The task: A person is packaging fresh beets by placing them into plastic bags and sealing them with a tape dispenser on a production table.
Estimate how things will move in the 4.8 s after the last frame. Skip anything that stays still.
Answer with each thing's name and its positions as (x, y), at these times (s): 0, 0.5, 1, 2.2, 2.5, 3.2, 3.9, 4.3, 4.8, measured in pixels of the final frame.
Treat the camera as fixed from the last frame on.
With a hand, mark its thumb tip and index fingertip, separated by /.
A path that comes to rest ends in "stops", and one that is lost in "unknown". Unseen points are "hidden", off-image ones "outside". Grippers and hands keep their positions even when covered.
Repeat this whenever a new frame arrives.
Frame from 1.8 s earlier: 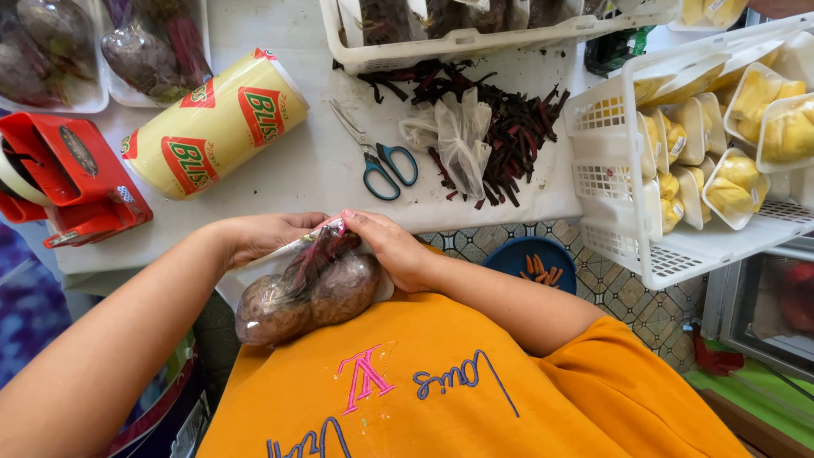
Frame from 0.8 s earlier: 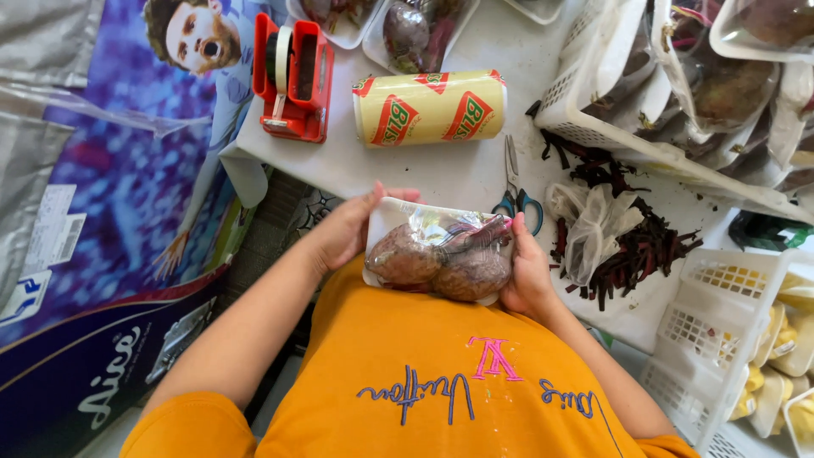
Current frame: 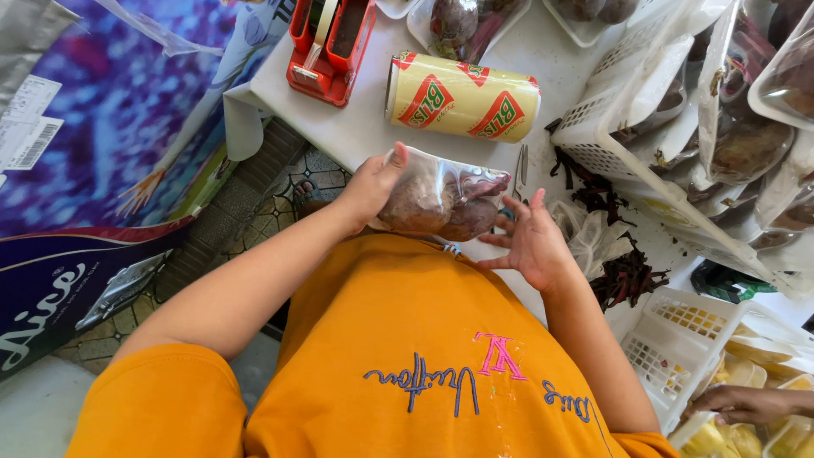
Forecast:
white foam tray of plastic-wrapped beets: (441, 196) (465, 199) (458, 185) stops
strip of clear tape: hidden hidden hidden (325, 66) (306, 136) (303, 141) (487, 199) (500, 197) (491, 197)
left hand: (400, 151)/(413, 172) (427, 250)/(461, 212) (404, 219)/(449, 200) (299, 89)/(287, 57) (292, 80)/(305, 95) (311, 82)/(315, 93) (505, 155)/(502, 153) (521, 158)/(514, 157) (508, 162)/(504, 157)
right hand: (544, 189)/(502, 198) (510, 197)/(508, 171) (501, 201)/(522, 164) (316, 77)/(322, 91) (296, 178)/(299, 188) (296, 188)/(302, 186) (470, 242)/(504, 226) (485, 233)/(509, 233) (475, 228)/(495, 230)

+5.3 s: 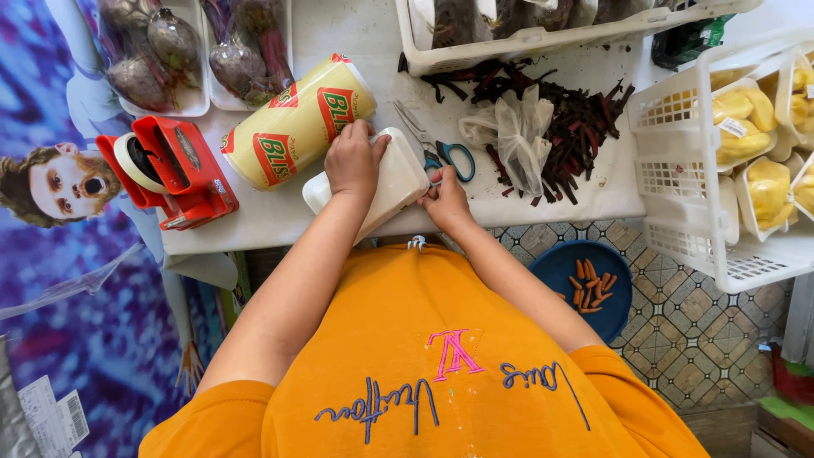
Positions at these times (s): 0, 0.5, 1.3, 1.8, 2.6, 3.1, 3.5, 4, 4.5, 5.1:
strip of clear tape: hidden hidden hidden (173, 209) (263, 265) (288, 249) (311, 234) (338, 216) (339, 216) hidden
left hand: (385, 136)/(368, 134) (386, 138)/(377, 141) (243, 258)/(247, 251) (187, 249)/(189, 235) (241, 228)/(239, 228) (264, 201)/(259, 200) (306, 185)/(303, 185) (314, 177)/(313, 179) stops
right hand: (419, 200)/(433, 181) (424, 194)/(430, 176) (230, 223)/(230, 201) (183, 232)/(192, 239) (285, 291)/(284, 283) (326, 255)/(336, 198) (347, 253)/(353, 209) (356, 245)/(356, 210) (357, 239)/(355, 212) (363, 243)/(365, 215)

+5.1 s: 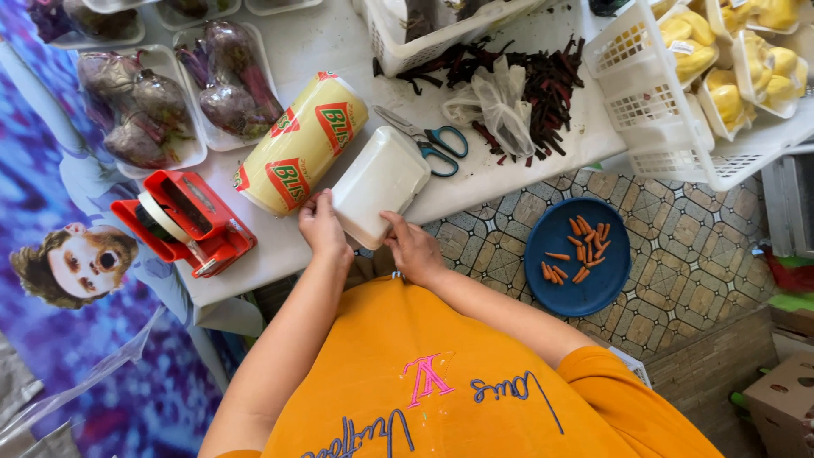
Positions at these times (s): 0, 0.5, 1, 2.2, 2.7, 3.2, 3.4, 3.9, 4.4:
strip of clear tape: hidden hidden hidden (260, 291) (328, 240) (382, 199) (390, 191) hidden hidden
left hand: (325, 191)/(319, 195) (310, 196)/(315, 202) (248, 295)/(252, 292) (222, 261)/(229, 266) (285, 222)/(282, 220) (360, 175)/(353, 175) (367, 166)/(362, 166) (363, 162)/(357, 162) (361, 158)/(345, 148)
right hand: (387, 240)/(383, 213) (381, 234)/(365, 221) (308, 259)/(285, 239) (291, 310)/(291, 306) (359, 256)/(353, 202) (404, 223)/(401, 186) (412, 217)/(404, 187) (405, 211)/(407, 187) (409, 208)/(418, 194)

